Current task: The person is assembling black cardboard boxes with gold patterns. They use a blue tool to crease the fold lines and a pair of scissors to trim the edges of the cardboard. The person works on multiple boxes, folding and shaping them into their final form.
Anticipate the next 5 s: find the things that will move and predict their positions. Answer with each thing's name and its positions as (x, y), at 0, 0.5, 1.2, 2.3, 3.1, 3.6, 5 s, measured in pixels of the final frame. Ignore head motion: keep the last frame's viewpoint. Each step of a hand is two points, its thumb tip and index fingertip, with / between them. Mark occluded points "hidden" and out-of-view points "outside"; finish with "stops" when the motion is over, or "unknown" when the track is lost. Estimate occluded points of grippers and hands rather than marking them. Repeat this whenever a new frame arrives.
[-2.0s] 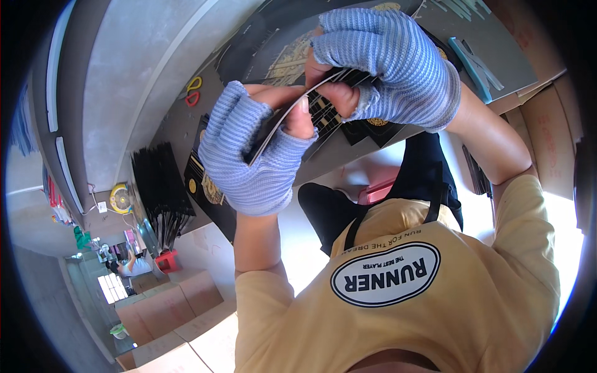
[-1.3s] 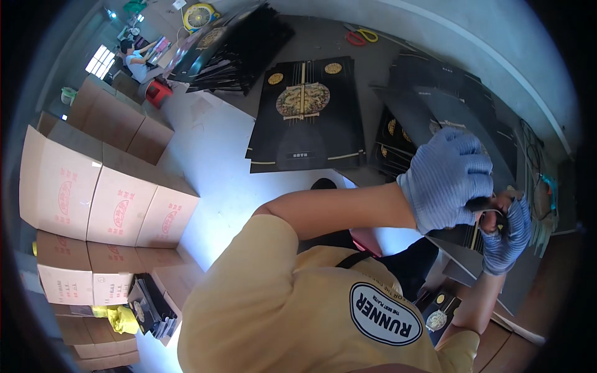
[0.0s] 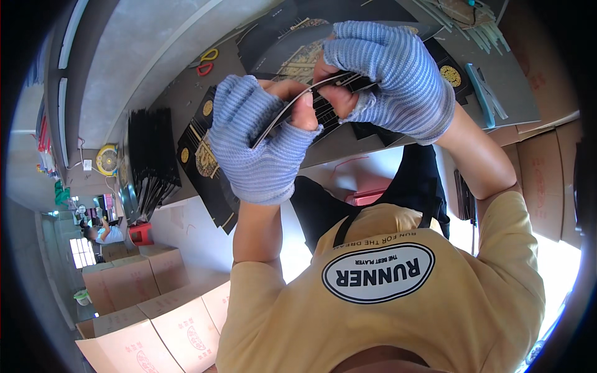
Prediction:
blue stapler: (483, 94) (484, 93) (485, 92) (465, 152) (472, 139) (415, 183) (460, 183)
black cardboard sheet with gold pattern: (303, 62) (315, 64) (322, 59) hidden (341, 87) hidden (213, 156)
left hand: (317, 97)/(298, 88) (348, 151)/(340, 111) (389, 111)/(379, 89) unknown
right hand: (328, 101)/(327, 69) (398, 98)/(398, 80) (477, 110)/(500, 95) (451, 170)/(449, 158) (452, 164)/(450, 160) (397, 206)/(401, 205) (438, 199)/(440, 186)

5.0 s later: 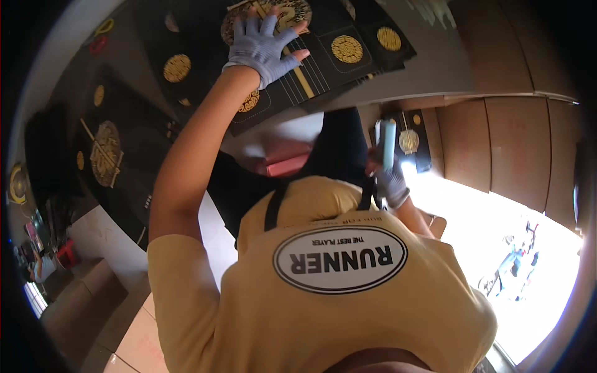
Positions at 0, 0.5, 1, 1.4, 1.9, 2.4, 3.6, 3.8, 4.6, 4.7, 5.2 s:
blue stapler: (386, 146) (398, 112) (374, 112) (393, 97) (324, 147) (376, 150) (373, 118) (362, 119) (325, 153) (323, 151) (354, 158)
black cardboard sheet with gold pattern: (266, 21) (273, 48) (275, 44) (290, 42) (299, 58) (290, 40) (266, 26) (263, 24) (270, 54) (269, 54) (180, 67)
left hand: (302, 52)/(301, 21) (313, 74)/(308, 39) (312, 75)/(316, 40) (330, 73)/(327, 40) (342, 58)/(335, 28) (339, 53)/(326, 23) unknown
right hand: (369, 167)/(370, 152) (384, 128)/(380, 120) (361, 130)/(361, 126) (386, 116)/(388, 118) (318, 174)/(318, 167) (356, 174)/(352, 159) (356, 143)/(357, 133) (350, 139)/(356, 142) (319, 180)/(319, 172) (317, 174)/(321, 171) (344, 179)/(345, 159)

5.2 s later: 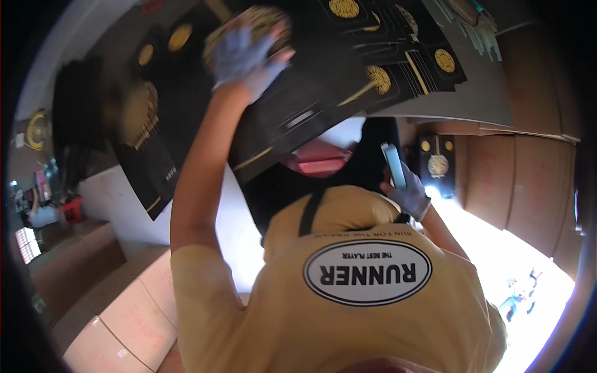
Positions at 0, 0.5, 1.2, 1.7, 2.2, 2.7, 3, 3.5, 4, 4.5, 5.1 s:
blue stapler: (394, 167) (375, 166) (442, 130) (412, 128) (408, 143) (389, 156) (450, 139) (457, 126) (408, 123) (427, 128) (372, 154)
black cardboard sheet with gold pattern: (247, 42) (159, 102) stops
black cardboard sheet with gold pattern: hidden outside (345, 39) (347, 43) (364, 48) (362, 48) (363, 34) (333, 20) (336, 22) (348, 29) (330, 50)
left hand: (285, 56)/(276, 26) (271, 6)/outside (373, 77)/(379, 45) (371, 81)/(379, 50) (393, 75)/(394, 46) (395, 73)/(391, 42) (396, 69)/(386, 44) (372, 39)/(356, 7) (374, 44)/(349, 5) (386, 42)/(363, 8) (378, 35)/(353, 5)
right hand: (381, 186)/(385, 167) (371, 186)/(371, 159) (428, 147)/(426, 135) (398, 140)/(402, 146) (397, 166)/(396, 157) (378, 175)/(382, 171) (437, 146)/(431, 134) (443, 134)/(443, 124) (395, 139)/(396, 142) (410, 150)/(410, 150) (365, 180)/(367, 173)

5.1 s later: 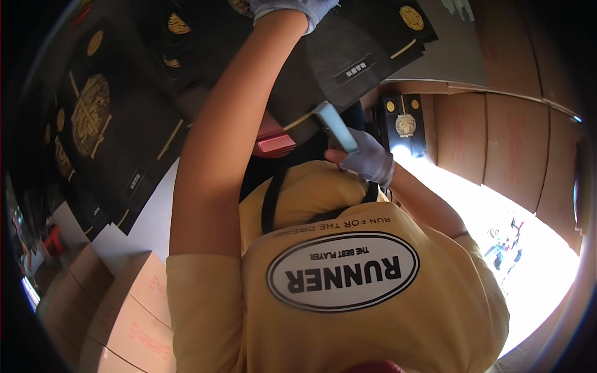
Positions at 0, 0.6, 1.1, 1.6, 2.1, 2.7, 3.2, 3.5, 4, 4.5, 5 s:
blue stapler: (336, 128) (346, 132) (365, 138) (407, 96) (376, 88) (331, 127) (333, 132) (412, 104) (451, 91) (411, 101) (395, 86)
black cardboard sheet with gold pattern: (275, 11) (81, 125) stops
black cardboard sheet with gold pattern: hidden outside outside (265, 1) (271, 3) (292, 2) outside outside outside outside outside
left hand: outside (101, 103)/(93, 91) outside (312, 38)/(310, 1) (318, 40)/(318, 3) (344, 27)/outside (335, 21)/outside (335, 4)/outside outside outside outside
right hand: (330, 159)/(332, 149) (334, 158)/(332, 139) (352, 159)/(359, 132) (389, 120)/(389, 102) (364, 109)/(368, 113) (324, 158)/(324, 145) (331, 157)/(336, 133) (400, 116)/(377, 96) (429, 104)/(427, 85) (390, 119)/(386, 107) (379, 104)/(385, 115)

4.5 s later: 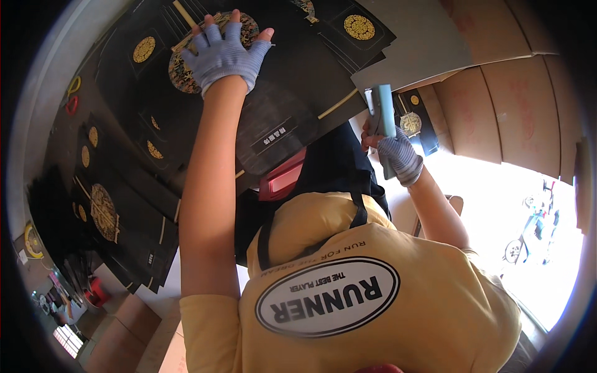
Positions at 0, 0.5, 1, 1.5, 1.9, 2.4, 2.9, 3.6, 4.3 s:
blue stapler: (383, 115) (365, 102) (322, 173) (312, 166) (354, 173) (332, 174) (390, 139) (349, 112) (316, 149)
black cardboard sheet with gold pattern: (213, 52) (218, 51) (218, 59) (210, 60) (203, 60) (108, 209) stops
black cardboard sheet with gold pattern: hidden hidden hidden hidden hidden (175, 34) (219, 42) (227, 59) (249, 65)
left hand: (269, 35)/(231, 11) (269, 28)/(234, 9) (272, 22)/(235, 3) unknown
right hand: (365, 143)/(361, 129) (354, 128)/(364, 136) (322, 204)/(320, 188) (309, 196)/(312, 187) (341, 205)/(337, 184) (324, 205)/(317, 188) (368, 174)/(367, 149) (340, 138)/(352, 148) (315, 178)/(318, 166)

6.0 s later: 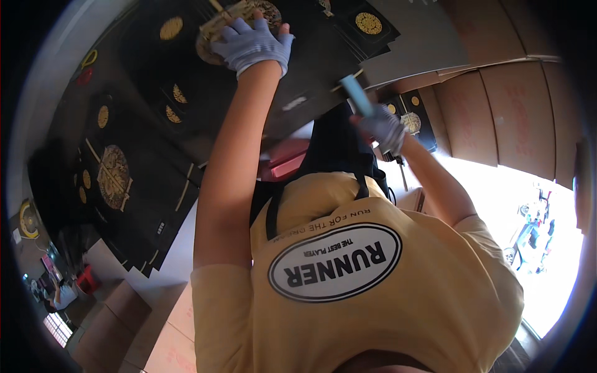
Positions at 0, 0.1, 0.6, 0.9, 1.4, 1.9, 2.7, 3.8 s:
blue stapler: (357, 97) (387, 74) (332, 142) (326, 138) (344, 142) (342, 153) (369, 103) (396, 94)
black cardboard sheet with gold pattern: (238, 33) (252, 33) (251, 50) (255, 45) (124, 126) (110, 165) stops
black cardboard sheet with gold pattern: hidden hidden hidden hidden (202, 18) (197, 13) (264, 41) (281, 35)
left hand: (283, 26)/(252, 13) (292, 25)/(263, 8) (294, 25)/(268, 3) (294, 23)/(268, 3) (148, 117)/(139, 100) (220, 19)/outside (299, 59)/(290, 30) (318, 49)/(306, 19)
right hand: (350, 121)/(357, 126) (377, 97)/(379, 102) (325, 172)/(327, 165) (322, 163)/(331, 163) (335, 166)/(333, 156) (336, 178)/(332, 159) (359, 124)/(365, 127) (386, 100)/(374, 92)

